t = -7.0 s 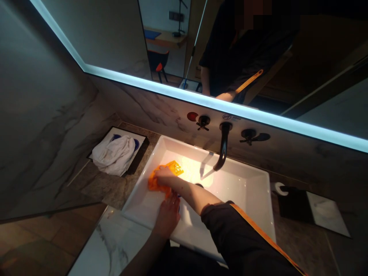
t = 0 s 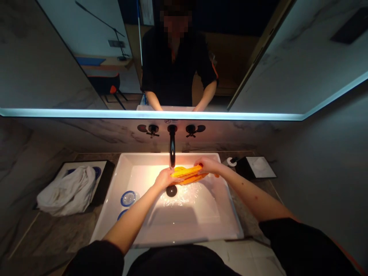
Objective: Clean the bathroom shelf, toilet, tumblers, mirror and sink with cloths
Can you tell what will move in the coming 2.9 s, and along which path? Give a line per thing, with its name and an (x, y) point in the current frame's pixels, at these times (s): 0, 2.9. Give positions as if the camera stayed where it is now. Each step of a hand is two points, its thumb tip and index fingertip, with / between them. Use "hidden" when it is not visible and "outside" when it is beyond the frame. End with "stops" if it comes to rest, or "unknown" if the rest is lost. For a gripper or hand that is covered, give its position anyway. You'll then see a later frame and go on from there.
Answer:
left hand: (181, 178)/(176, 178) (168, 173)/(164, 176)
right hand: (198, 173)/(196, 171) (196, 161)/(197, 165)

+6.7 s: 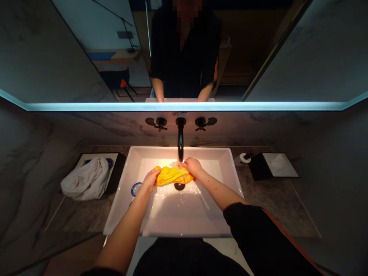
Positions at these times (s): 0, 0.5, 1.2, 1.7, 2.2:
orange cleaning cloth: (173, 176) (185, 175) (188, 174) (182, 156) (180, 175)
left hand: (163, 169)/(163, 170) (186, 162)/(185, 162) (173, 165)/(172, 170) (163, 133)/(158, 136) (166, 187)/(164, 189)
right hand: (182, 164)/(184, 166) (184, 168)/(186, 166) (197, 170)/(195, 165) (205, 136)/(216, 132) (206, 183)/(204, 184)

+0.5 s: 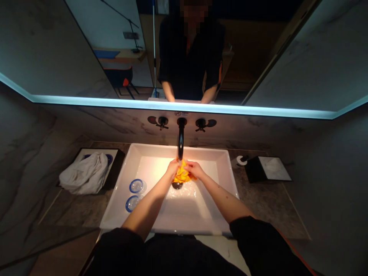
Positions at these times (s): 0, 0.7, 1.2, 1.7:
orange cleaning cloth: (183, 174) (186, 172) (182, 153) (179, 173)
left hand: (185, 161)/(183, 161) (173, 162)/(171, 167) (166, 130)/(160, 133) (164, 184)/(162, 186)
right hand: (182, 167)/(184, 165) (195, 168)/(194, 164) (205, 136)/(215, 133) (204, 182)/(201, 183)

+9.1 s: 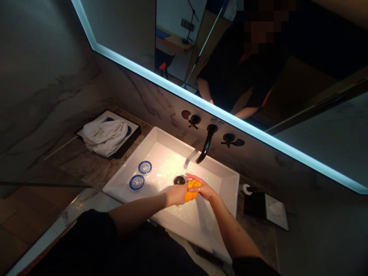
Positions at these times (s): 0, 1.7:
orange cleaning cloth: (193, 189) (198, 196)
left hand: (188, 201)/(190, 192) (205, 221)/(198, 222)

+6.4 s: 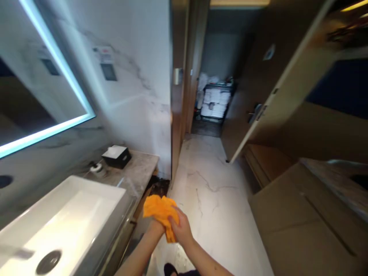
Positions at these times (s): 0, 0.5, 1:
orange cleaning cloth: (163, 213) (121, 221) (87, 221)
right hand: (168, 215)/(165, 208) (131, 189)/(132, 187) (64, 225)/(76, 217)

